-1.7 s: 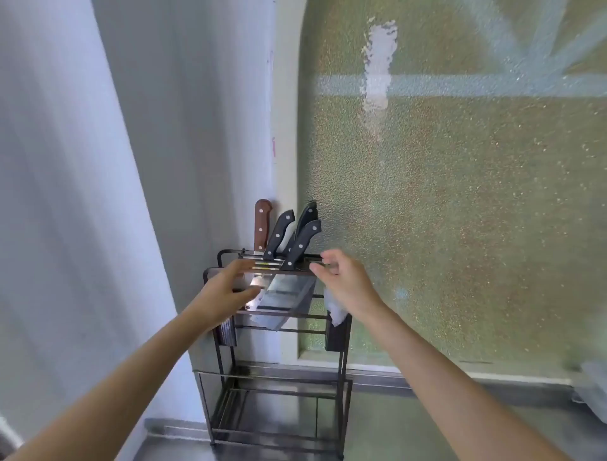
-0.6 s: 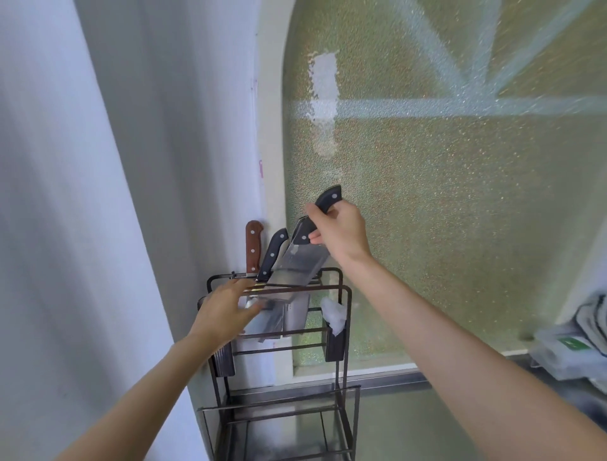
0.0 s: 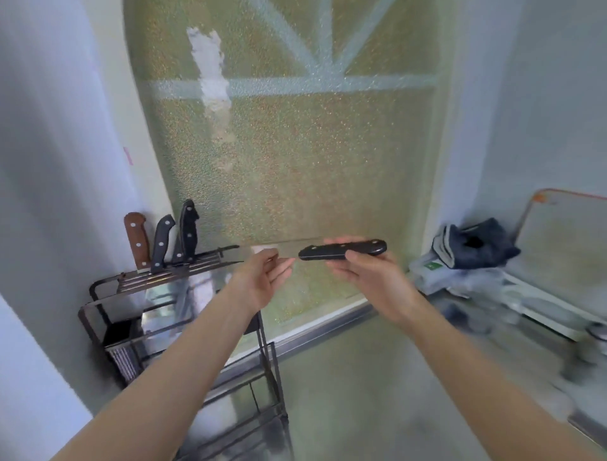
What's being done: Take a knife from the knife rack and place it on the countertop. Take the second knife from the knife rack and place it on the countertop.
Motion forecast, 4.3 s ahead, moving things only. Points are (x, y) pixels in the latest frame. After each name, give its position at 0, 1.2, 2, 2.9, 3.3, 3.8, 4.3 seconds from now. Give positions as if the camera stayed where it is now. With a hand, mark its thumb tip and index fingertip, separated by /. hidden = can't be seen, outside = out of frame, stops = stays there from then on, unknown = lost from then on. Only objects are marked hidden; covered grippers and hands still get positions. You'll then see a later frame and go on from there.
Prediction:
black-handled cleaver: (308, 250) (462, 347) (461, 352) hidden hidden hidden hidden
narrow black-handled cleaver: hidden hidden hidden (196, 263) (196, 263) (197, 262) (196, 232)
left hand: (278, 252)/(282, 253) (434, 394)/(415, 362) (432, 391)/(414, 363) (200, 298)/(188, 278) (161, 304)/(146, 272) stops
right hand: (346, 254)/(333, 242) (476, 358)/(473, 351) (470, 364)/(471, 355) (263, 272)/(257, 266) (178, 221)/(193, 197) (174, 219)/(189, 217) (179, 183)/(194, 182)

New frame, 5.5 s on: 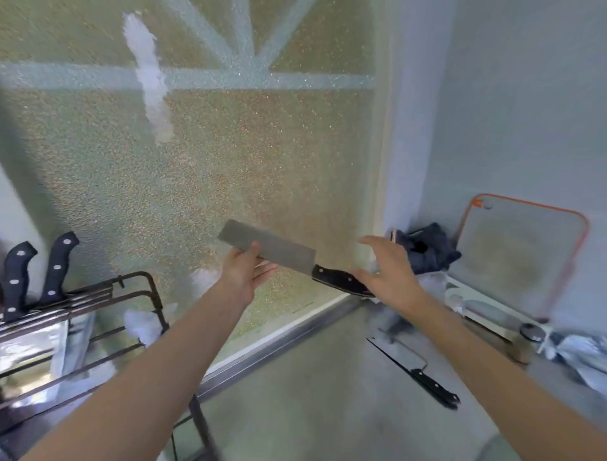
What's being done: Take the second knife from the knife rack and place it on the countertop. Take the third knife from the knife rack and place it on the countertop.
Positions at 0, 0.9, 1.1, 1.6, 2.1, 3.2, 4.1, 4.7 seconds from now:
narrow black-handled cleaver: (299, 259) (399, 392) (393, 379) (391, 375) (390, 376) hidden hidden (390, 370)
black-handled cleaver with yellow sticker: (13, 323) (13, 323) (13, 323) (13, 323) (13, 323) (13, 323) (5, 310) (113, 217)
left hand: (258, 244)/(261, 243) (367, 408)/(348, 376) (367, 418)/(346, 380) (367, 418)/(346, 381) (366, 419)/(345, 381) (26, 346)/(1, 313) outside (57, 276)/(73, 295)
right hand: (350, 268)/(357, 241) (408, 398)/(411, 395) (401, 388)/(405, 384) (400, 386)/(404, 382) (398, 389)/(404, 383) (129, 293)/(124, 276) (12, 253)/outside (144, 183)/(146, 162)

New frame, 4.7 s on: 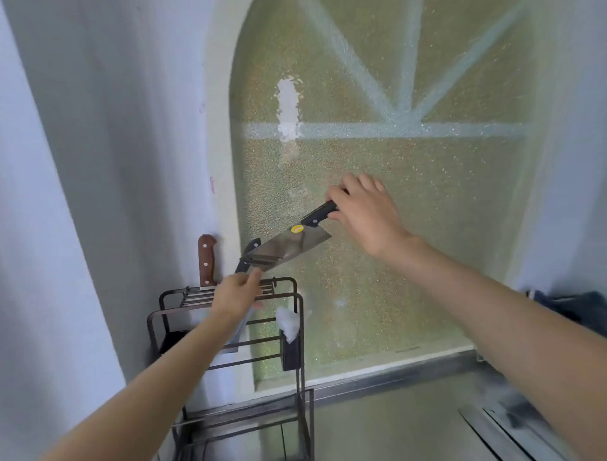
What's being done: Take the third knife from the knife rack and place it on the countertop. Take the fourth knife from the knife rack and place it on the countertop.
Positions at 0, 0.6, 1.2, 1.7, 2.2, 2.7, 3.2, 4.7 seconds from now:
black-handled cleaver with yellow sticker: (305, 233) (449, 363) outside outside outside hidden hidden hidden
black-handled cleaver with yellow sticker: (242, 280) (242, 280) (242, 280) (242, 280) (242, 280) (242, 280) (242, 280) (310, 208)
left hand: (259, 268)/(263, 284) (415, 338)/(419, 336) outside/(447, 458) outside outside (387, 441)/(377, 412) (221, 318)/(216, 293) (259, 241)/(265, 255)
right hand: (331, 211)/(335, 196) (474, 396)/(475, 369) outside outside outside (439, 425)/(438, 418) (272, 288)/(271, 277) (339, 190)/(339, 180)

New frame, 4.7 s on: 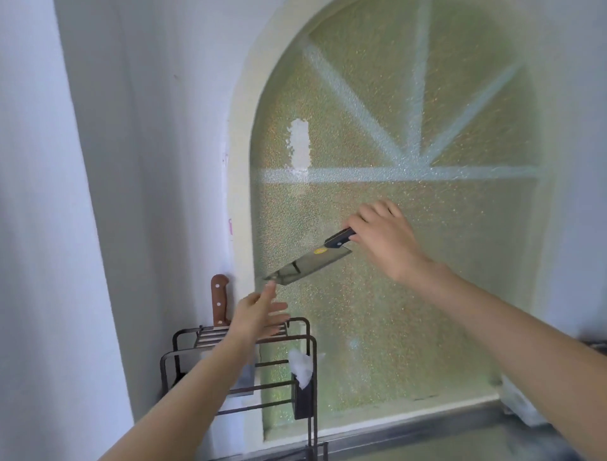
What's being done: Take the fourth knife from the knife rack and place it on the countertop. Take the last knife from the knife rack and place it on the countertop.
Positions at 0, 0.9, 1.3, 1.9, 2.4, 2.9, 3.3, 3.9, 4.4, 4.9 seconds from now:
black-handled cleaver with yellow sticker: (324, 252) outside outside outside outside outside stops
brown wooden-handled cleaver: (224, 333) (224, 333) (224, 333) (224, 333) (224, 333) (224, 333) (224, 333) (224, 333) (228, 331) (240, 273)
left hand: (275, 283)/(279, 296) outside/(440, 459) outside outside outside outside (303, 414)/(296, 385) (211, 353)/(204, 327) (206, 361)/(203, 337) (209, 353)/(206, 335)
right hand: (353, 234)/(352, 225) outside outside outside outside outside (331, 399)/(331, 378) (214, 306)/(225, 292) (209, 291)/(217, 289) (225, 234)/(237, 238)

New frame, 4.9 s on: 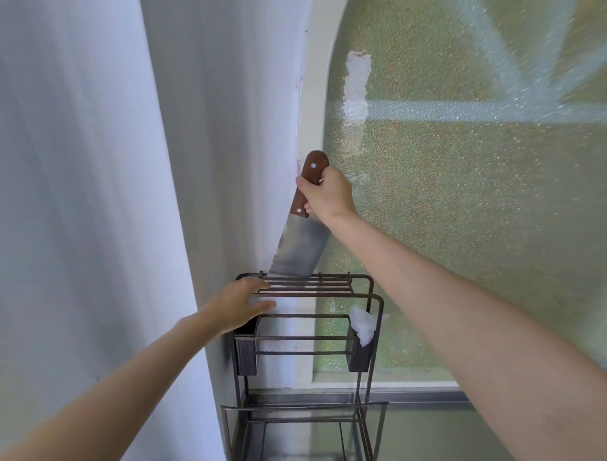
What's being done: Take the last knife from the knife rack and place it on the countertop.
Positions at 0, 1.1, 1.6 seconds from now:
brown wooden-handled cleaver: (303, 222) (544, 383) outside
left hand: (274, 300)/(269, 282) (509, 371)/(525, 373) outside
right hand: (297, 177)/(308, 183) outside outside

